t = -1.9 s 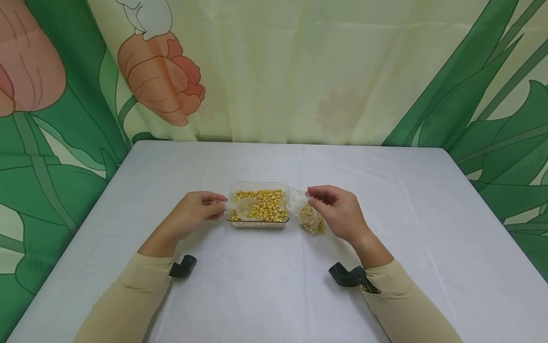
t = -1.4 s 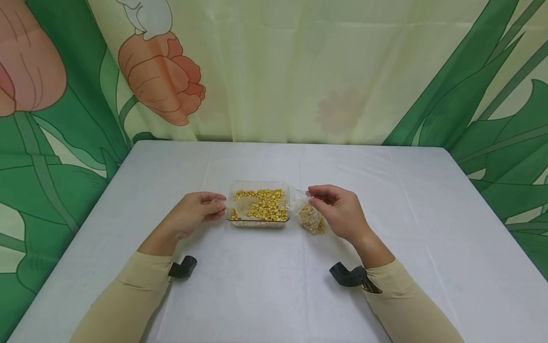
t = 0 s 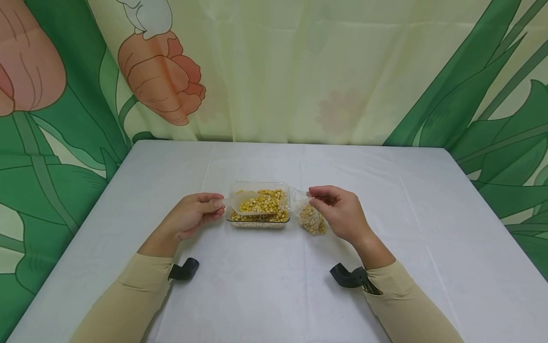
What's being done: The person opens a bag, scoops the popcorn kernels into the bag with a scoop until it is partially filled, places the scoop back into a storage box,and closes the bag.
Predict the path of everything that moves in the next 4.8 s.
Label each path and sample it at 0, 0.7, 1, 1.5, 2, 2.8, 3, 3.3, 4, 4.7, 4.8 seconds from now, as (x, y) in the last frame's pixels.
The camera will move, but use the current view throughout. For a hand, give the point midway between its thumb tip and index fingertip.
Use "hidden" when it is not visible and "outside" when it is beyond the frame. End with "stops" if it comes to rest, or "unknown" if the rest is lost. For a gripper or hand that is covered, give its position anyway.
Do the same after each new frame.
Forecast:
translucent plastic scoop: (251, 204) (251, 199) (254, 196) (269, 198) (275, 199) (285, 198) (285, 198) (285, 198) (274, 190) (244, 187) (240, 187)
left hand: (224, 202) (222, 198) (226, 195) (239, 194) (249, 192) (269, 190) (271, 191) (270, 191) (253, 182) (218, 178) (214, 178)

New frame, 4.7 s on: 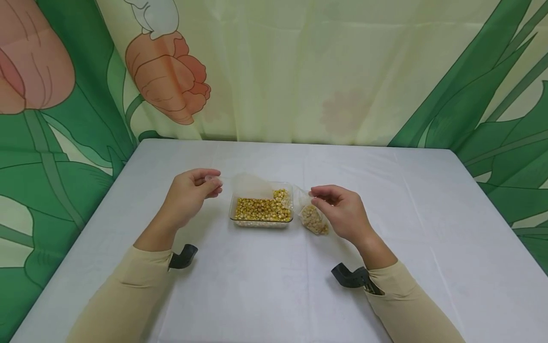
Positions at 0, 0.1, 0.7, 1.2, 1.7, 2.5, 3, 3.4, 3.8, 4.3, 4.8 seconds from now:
translucent plastic scoop: (247, 186) (243, 187) (230, 190) (242, 192) (246, 193) (251, 197) stops
left hand: (222, 177) (218, 177) (213, 175) (224, 179) (227, 186) (233, 193) (233, 194) (234, 194) (234, 194) (232, 194) (227, 193)

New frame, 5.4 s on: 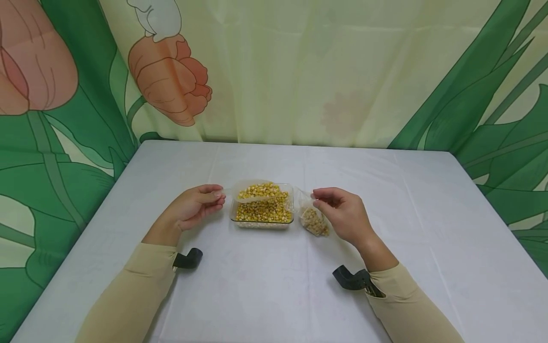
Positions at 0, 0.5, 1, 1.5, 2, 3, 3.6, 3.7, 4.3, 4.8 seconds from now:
translucent plastic scoop: (252, 192) (258, 192) (267, 198) (272, 199) (279, 200) (284, 197) (274, 195) (268, 196) (240, 195) (236, 196)
left hand: (224, 192) (230, 192) (238, 194) (243, 193) (253, 190) (263, 187) (248, 185) (244, 185) (219, 175) (223, 179)

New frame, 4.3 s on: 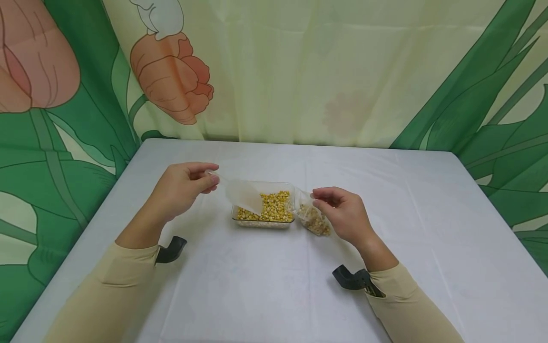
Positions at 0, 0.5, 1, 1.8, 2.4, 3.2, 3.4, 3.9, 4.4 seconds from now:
translucent plastic scoop: (241, 194) (237, 195) (245, 200) (254, 206) (257, 209) (258, 209) (257, 208) (258, 204) (259, 201)
left hand: (221, 174) (224, 178) (228, 186) (235, 203) (238, 207) (237, 206) (236, 206) (235, 204) (230, 201)

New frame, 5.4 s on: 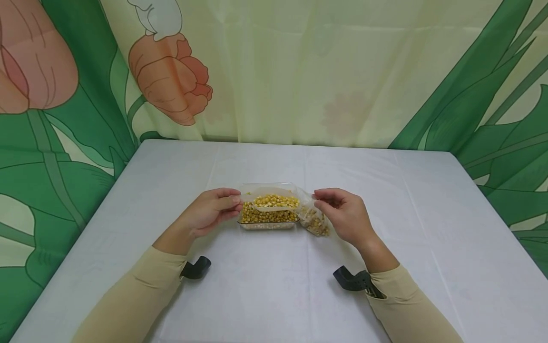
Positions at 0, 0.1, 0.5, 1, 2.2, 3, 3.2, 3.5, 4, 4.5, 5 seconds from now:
translucent plastic scoop: (269, 201) (272, 201) (278, 202) (285, 200) (287, 198) (285, 192) (285, 191) (283, 190) (273, 187) (256, 188) (246, 191)
left hand: (242, 199) (244, 198) (251, 197) (260, 194) (267, 189) (264, 183) (262, 182) (260, 181) (247, 178) (228, 174) (225, 177)

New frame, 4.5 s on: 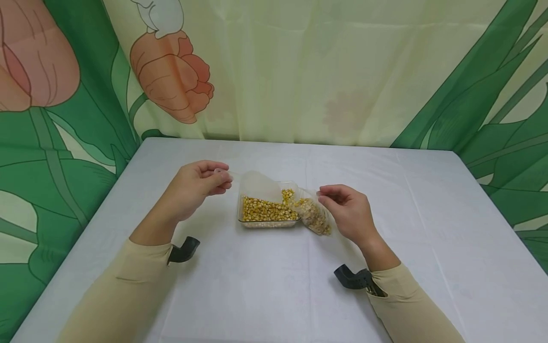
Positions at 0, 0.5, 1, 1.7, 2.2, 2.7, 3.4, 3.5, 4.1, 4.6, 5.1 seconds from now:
translucent plastic scoop: (258, 187) (247, 190) (253, 195) (261, 201) (261, 201) (262, 200) (263, 198) (263, 198) (271, 196) (284, 195) (291, 193)
left hand: (229, 173) (226, 176) (234, 184) (242, 199) (241, 199) (238, 199) (237, 198) (237, 198) (242, 194) (258, 189) (267, 182)

